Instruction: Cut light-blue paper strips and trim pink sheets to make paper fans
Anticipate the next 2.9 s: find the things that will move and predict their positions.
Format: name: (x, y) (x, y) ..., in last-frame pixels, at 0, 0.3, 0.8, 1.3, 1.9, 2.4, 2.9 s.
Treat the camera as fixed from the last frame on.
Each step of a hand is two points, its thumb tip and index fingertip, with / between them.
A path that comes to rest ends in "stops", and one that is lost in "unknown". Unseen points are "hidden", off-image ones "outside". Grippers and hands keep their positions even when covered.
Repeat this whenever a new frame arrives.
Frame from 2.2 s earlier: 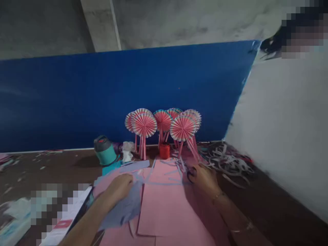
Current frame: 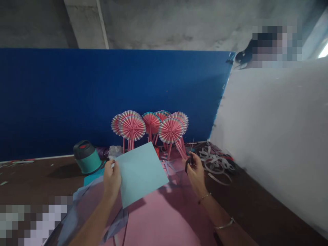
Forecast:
light-blue paper sheet: (140, 173) (147, 177) (158, 167) (168, 172) (174, 164) (177, 167) (168, 181)
black-handled scissors: (190, 161) (175, 171) (177, 172) (184, 166) (190, 166) (191, 167) (185, 170)
pink paper sheet with blue trim: (156, 219) (156, 219) (156, 219) (156, 220) (162, 218) (162, 225) (161, 225)
left hand: (116, 162)/(116, 161) (123, 166)/(124, 166) (148, 178)/(146, 172) (146, 178)/(146, 169) (173, 240)/(177, 217) (170, 206)/(169, 195) (159, 188)/(162, 186)
right hand: (186, 160)/(189, 153) (169, 175)/(172, 169) (171, 175)/(172, 169) (176, 172)/(177, 165) (184, 165)/(185, 159) (184, 166)/(183, 161) (177, 175)/(175, 173)

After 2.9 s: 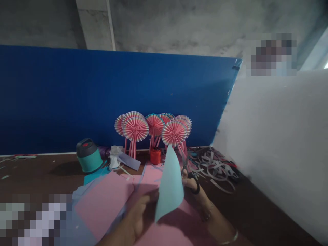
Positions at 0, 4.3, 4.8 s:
light-blue paper sheet: (170, 184) (142, 163) (143, 163)
black-handled scissors: (188, 175) (171, 180) (171, 180)
left hand: (161, 192)/(163, 190) (131, 170)/(130, 176) (132, 171)/(130, 176)
right hand: (179, 179)/(178, 178) (165, 186)/(164, 184) (165, 185)/(166, 185)

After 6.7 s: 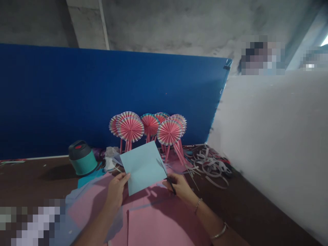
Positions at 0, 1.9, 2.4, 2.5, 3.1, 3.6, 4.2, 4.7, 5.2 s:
light-blue paper sheet: (143, 167) (147, 170) (147, 170) (147, 170) (150, 174) (150, 174) (153, 178) stops
black-handled scissors: (167, 176) (169, 175) (169, 175) (169, 175) (170, 172) (170, 173) (171, 172) stops
left hand: (132, 174)/(132, 174) (136, 176)/(134, 178) (136, 176)/(134, 178) (136, 177)/(134, 177) (138, 178)/(137, 180) (138, 178)/(138, 180) (140, 179)/(138, 182) (141, 182)/(139, 183) (142, 182)/(140, 184)
right hand: (160, 183)/(164, 183) (168, 184)/(163, 178) (166, 183)/(163, 180) (165, 182)/(163, 180) (164, 180)/(164, 178) (164, 180)/(164, 177) (166, 177)/(165, 177) stops

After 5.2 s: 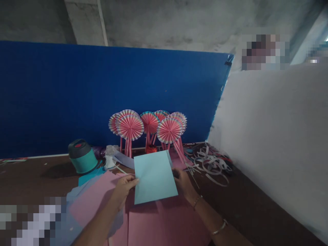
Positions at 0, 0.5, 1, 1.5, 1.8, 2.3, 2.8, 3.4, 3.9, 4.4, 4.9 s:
light-blue paper sheet: (155, 176) (131, 168) (125, 176) (122, 175) stops
black-handled scissors: (173, 171) (169, 175) (183, 173) (190, 176) stops
light-blue paper strip: hidden (165, 166) (165, 166) (165, 166) (166, 166) (145, 183) (152, 188) (151, 194) (150, 197) stops
left hand: (142, 180)/(140, 182) (117, 173)/(116, 166) (126, 174)/(130, 169) (166, 231)/(168, 226) (161, 212)/(165, 210) (130, 166)/(144, 175) (143, 187)/(141, 183) (137, 197)/(139, 187) (133, 199)/(138, 187) (130, 199)/(139, 188) (130, 200)/(140, 188)
right hand: (166, 173)/(164, 173) (164, 179)/(167, 173) (185, 175)/(183, 171) (171, 174)/(171, 175) (173, 172)/(170, 174) (159, 190)/(156, 187) (168, 195)/(164, 194) (170, 193)/(167, 194) (173, 197)/(170, 198) (174, 198)/(170, 194) (174, 198)/(169, 193)

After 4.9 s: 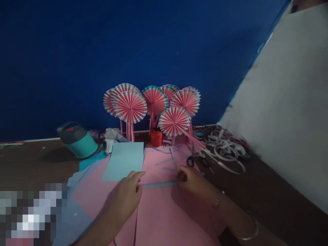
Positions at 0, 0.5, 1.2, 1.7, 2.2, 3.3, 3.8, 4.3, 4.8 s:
light-blue paper sheet: (125, 161) (125, 161) (125, 161) (125, 161) (125, 161) (126, 161) (127, 169) (118, 167) (139, 151)
black-handled scissors: (198, 161) (198, 161) (198, 161) (198, 161) (198, 161) (197, 158) (199, 159) (197, 159) (172, 159)
left hand: (135, 187)/(145, 174) (136, 186)/(146, 175) (150, 196)/(159, 187) (140, 201)/(145, 198) (132, 196)/(137, 197) (113, 165)/(99, 153) (107, 166)/(104, 154) (95, 161)/(100, 163) (128, 156)/(126, 153)
right hand: (183, 185)/(178, 179) (183, 185)/(178, 179) (177, 187)/(166, 184) (182, 189)/(180, 193) (187, 188)/(184, 191) (199, 163)/(198, 157) (206, 166)/(202, 161) (199, 165)/(197, 166) (172, 159)/(166, 159)

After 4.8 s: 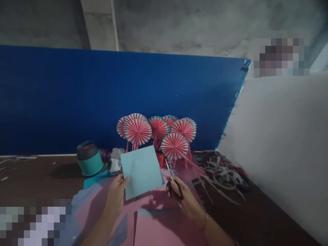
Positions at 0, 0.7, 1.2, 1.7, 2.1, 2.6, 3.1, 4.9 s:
light-blue paper sheet: (142, 172) (141, 169) (141, 170) (142, 170) (142, 170) (142, 170) (142, 170) (148, 176)
black-handled scissors: (172, 182) (168, 192) (169, 192) (169, 192) (169, 192) (169, 192) (169, 191) (171, 191)
left hand: (132, 176)/(131, 173) (131, 176)/(130, 173) (133, 176)/(130, 173) (133, 176)/(131, 173) (133, 176)/(131, 173) (133, 176)/(131, 174) (133, 177)/(131, 174) (140, 180)/(138, 176)
right hand: (171, 180)/(166, 181) (163, 199)/(164, 196) (163, 198)/(164, 194) (163, 198)/(165, 195) (162, 199)/(164, 195) (161, 200)/(164, 196) (161, 198)/(165, 197) (164, 194)/(171, 177)

